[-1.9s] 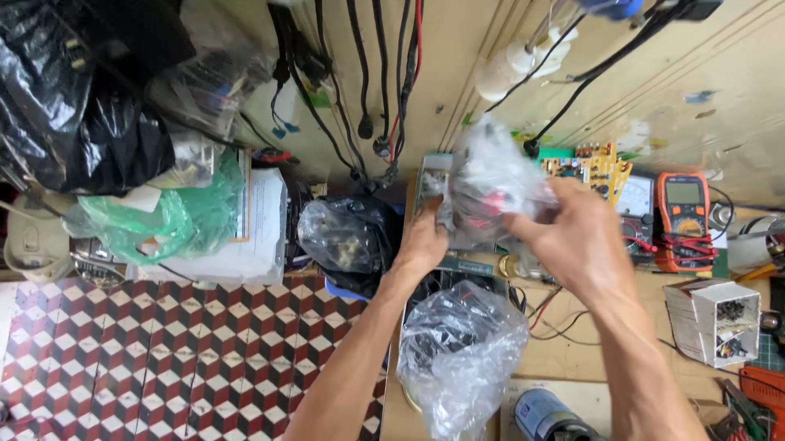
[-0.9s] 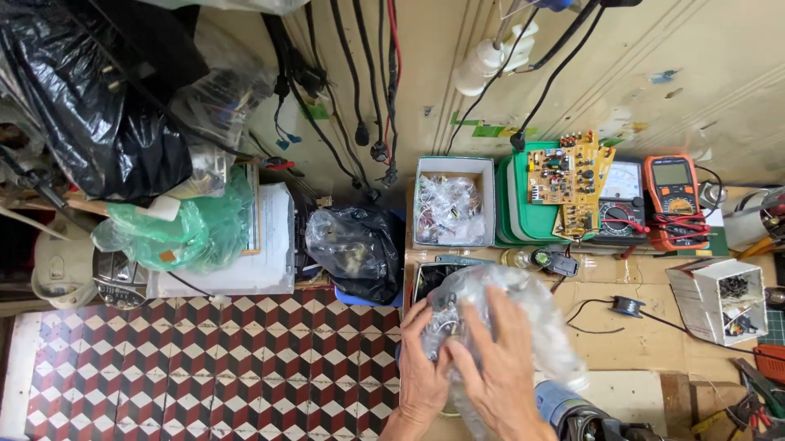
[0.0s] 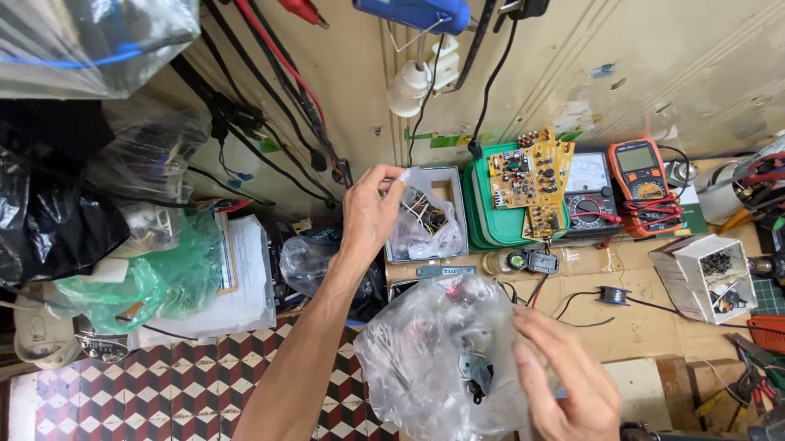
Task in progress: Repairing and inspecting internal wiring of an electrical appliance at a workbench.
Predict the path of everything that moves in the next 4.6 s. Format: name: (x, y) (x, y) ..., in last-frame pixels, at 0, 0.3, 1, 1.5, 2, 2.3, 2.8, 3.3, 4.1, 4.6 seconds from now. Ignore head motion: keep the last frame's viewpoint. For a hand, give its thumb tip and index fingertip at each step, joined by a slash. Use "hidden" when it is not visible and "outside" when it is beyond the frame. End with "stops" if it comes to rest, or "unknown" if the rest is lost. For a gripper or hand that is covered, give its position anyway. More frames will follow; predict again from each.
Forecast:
translucent bag of mixed white and red parts: (442, 353) (430, 341) (429, 341) (444, 360) (444, 360) (444, 360) (444, 360) (444, 360) (444, 360) (443, 368)
small clear bag of short coloured wires: (424, 218) (424, 221) (430, 226) (419, 223) (421, 223) (414, 226) (425, 224) (429, 217) (444, 227) (462, 190)
left hand: (403, 181)/(400, 175) (403, 187)/(397, 184) (433, 199)/(443, 202) (403, 211)/(387, 185) (398, 249)/(389, 237) (404, 246)/(393, 246) (395, 243)/(391, 236) (390, 238)/(378, 219) (437, 228)/(440, 181) (450, 188)/(450, 173)
right hand: (513, 349)/(518, 321) (413, 389)/(412, 338) (428, 351)/(433, 326) (442, 276)/(433, 262) (416, 271)/(405, 258) (419, 278)/(404, 273) (459, 253)/(457, 189) (427, 275)/(436, 258) (458, 228)/(460, 209) (491, 378)/(498, 336)

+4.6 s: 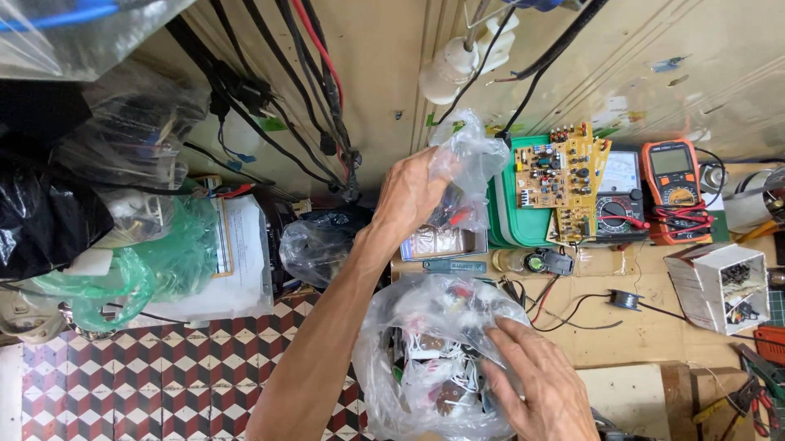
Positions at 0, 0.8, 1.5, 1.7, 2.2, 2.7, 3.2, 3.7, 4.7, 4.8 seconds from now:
translucent bag of mixed white and red parts: (439, 355) (426, 337) (448, 367) (455, 369) (458, 401) (465, 281) (428, 207) (422, 191) (413, 219) (413, 219)
small clear bag of short coloured wires: (466, 172) (420, 235) (420, 235) (420, 235) (420, 235) hidden hidden hidden hidden hidden
clear bag of black components: hidden outside outside outside outside outside outside (402, 396) outside outside
left hand: (453, 170)/(452, 153) (352, 352)/(331, 318) outside/(345, 391) outside/(352, 392) outside/(369, 372) outside (408, 228)/(390, 181) (417, 222)/(408, 201) (312, 425)/(305, 412) (328, 433)/(321, 421)
right hand: (489, 366)/(497, 324) (484, 352)/(485, 310) (505, 337)/(509, 333) (504, 347)/(510, 343) (550, 398)/(563, 324) (480, 290)/(492, 238) (454, 216)/(453, 211) (479, 363)/(504, 322) (557, 341)/(554, 326) (539, 364)/(546, 332)

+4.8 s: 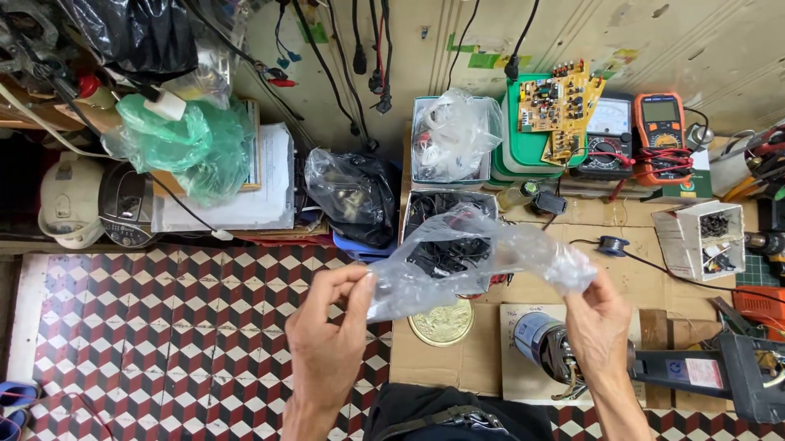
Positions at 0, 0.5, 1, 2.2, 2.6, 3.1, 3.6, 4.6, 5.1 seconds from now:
clear bag of black components: (459, 255) (549, 238) (597, 258) (537, 238) stops
clear bag of black parts with red leads: hidden (435, 255) (435, 255) (450, 261) (460, 262) (475, 253) (472, 239) (602, 317) (504, 362)
left hand: (369, 281)/(363, 272) (561, 364)/(564, 344) (468, 272)/(460, 243) (417, 268)/(402, 232) (417, 267)/(412, 230) (422, 260)/(414, 224) (486, 265)/(484, 255) (443, 286)/(440, 290) (462, 261)/(465, 248)
right hand: (552, 279)/(562, 254) (571, 202)/(559, 187) (593, 239)/(596, 231) (493, 254)/(503, 244) (491, 293)/(491, 280) (522, 224)/(511, 230) (487, 290)/(501, 252) (638, 317)/(638, 296) (527, 386)/(524, 368)

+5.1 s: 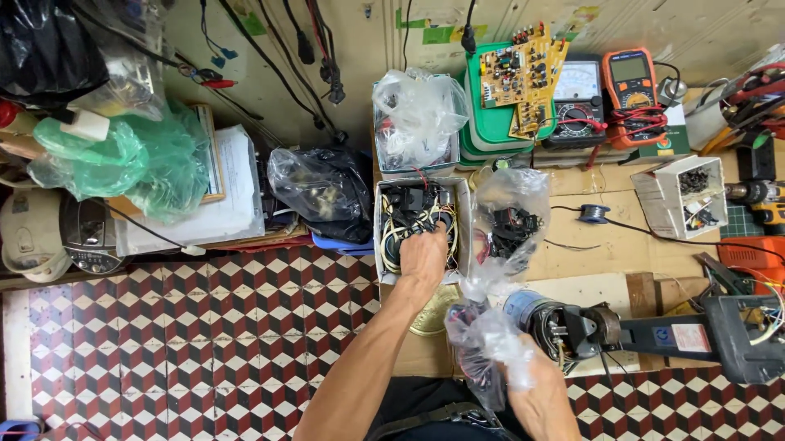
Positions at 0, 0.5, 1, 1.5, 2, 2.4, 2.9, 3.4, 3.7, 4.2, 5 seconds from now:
clear bag of black parts with red leads: (485, 341) (474, 328) (467, 326) (461, 335) stops
bunch of yellow and thin wires with cream sleeve: (421, 234) (421, 234) (421, 234) (420, 231) (441, 228) (520, 214) (523, 237) (521, 237) (514, 236) (524, 235) (527, 250)
cream wiring harness with white-knob switch: (402, 233) (411, 238) (400, 235) (397, 242) (397, 242) (404, 237) (412, 230) (407, 233) (416, 233) (385, 235) (320, 272)
left hand: (436, 241)/(437, 226) (395, 229)/(398, 227) (361, 244)/(368, 246) (422, 289)/(421, 281) (374, 280)/(374, 267) (421, 263)/(418, 254) (433, 261)/(423, 249) (406, 236)/(392, 242) (409, 213)/(396, 231) (376, 182)/(364, 218) (293, 222)/(297, 251)
right hand: (510, 360)/(506, 341) (485, 373)/(483, 346) (472, 366)/(469, 337) (421, 240)/(428, 239) (449, 222)/(446, 225) (518, 182)/(506, 179) (530, 208)/(514, 204) (542, 205)/(517, 211) (535, 206)/(508, 216) (547, 195)/(519, 205) (553, 211)/(544, 246)

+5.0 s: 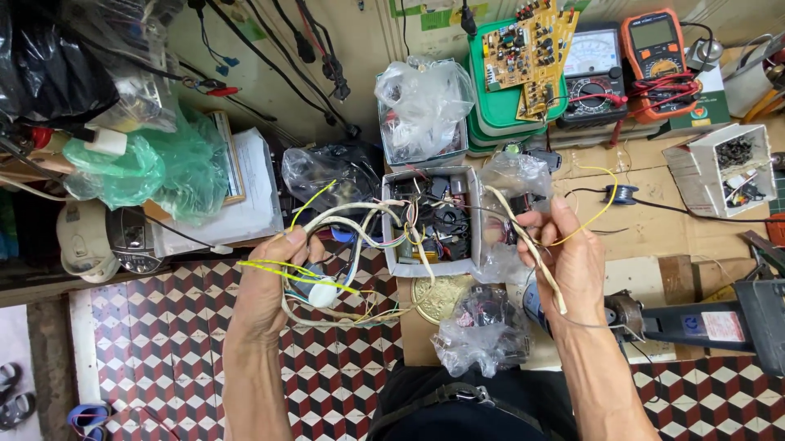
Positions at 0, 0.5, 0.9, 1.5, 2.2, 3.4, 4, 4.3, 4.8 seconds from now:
bunch of yellow and thin wires with cream sleeve: (536, 245) (522, 247) (519, 246) (516, 246) (547, 237) (601, 231) (608, 243) (585, 234) (535, 259)
cream wiring harness with white-knob switch: (329, 276) (314, 289) (348, 269) (437, 226) (435, 230) (428, 233) (427, 259) stops
left hand: (299, 229)/(305, 257) (276, 245)/(285, 274) (325, 226)/(335, 253) (416, 209)/(429, 222) (429, 234)/(431, 214) (460, 262)/(446, 242) (463, 191)/(466, 173) (416, 175)/(419, 139) (399, 189)/(384, 134)
right hand: (564, 202)/(556, 239) (542, 204)/(515, 227) (548, 207)/(523, 227) (539, 208)/(516, 226) (582, 207)/(557, 218) (612, 187)/(595, 190) (623, 194)/(602, 199) (595, 197)/(581, 197) (527, 229)/(515, 229)

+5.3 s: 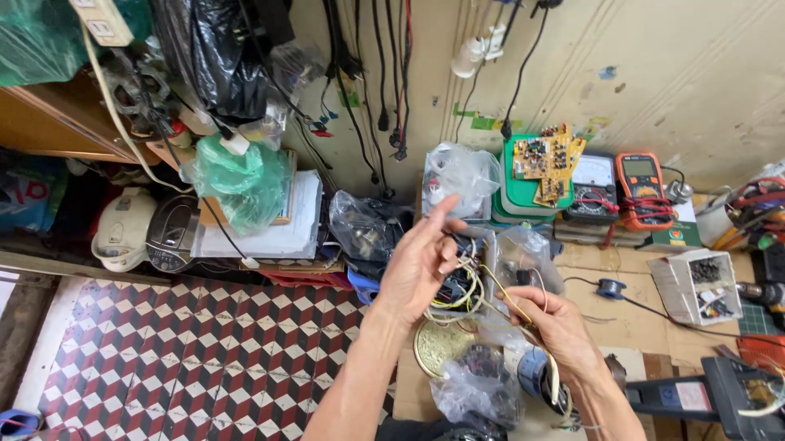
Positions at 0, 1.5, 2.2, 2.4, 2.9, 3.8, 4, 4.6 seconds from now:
bunch of yellow and thin wires with cream sleeve: (530, 321) (544, 281) (505, 271) (500, 269) (494, 258) (489, 253) (487, 251) (483, 265)
left hand: (434, 214)/(451, 198) (521, 261)/(538, 274) (447, 265)/(459, 252) (440, 264)/(452, 251) (442, 258)/(456, 242) (430, 255)/(431, 237) stops
right hand: (515, 302)/(505, 299) (589, 280)/(557, 281) (591, 261)/(574, 255) (595, 259)/(580, 252) (598, 238)/(586, 226) (606, 249)/(598, 251) (604, 245)/(593, 248) (610, 248)/(591, 258)

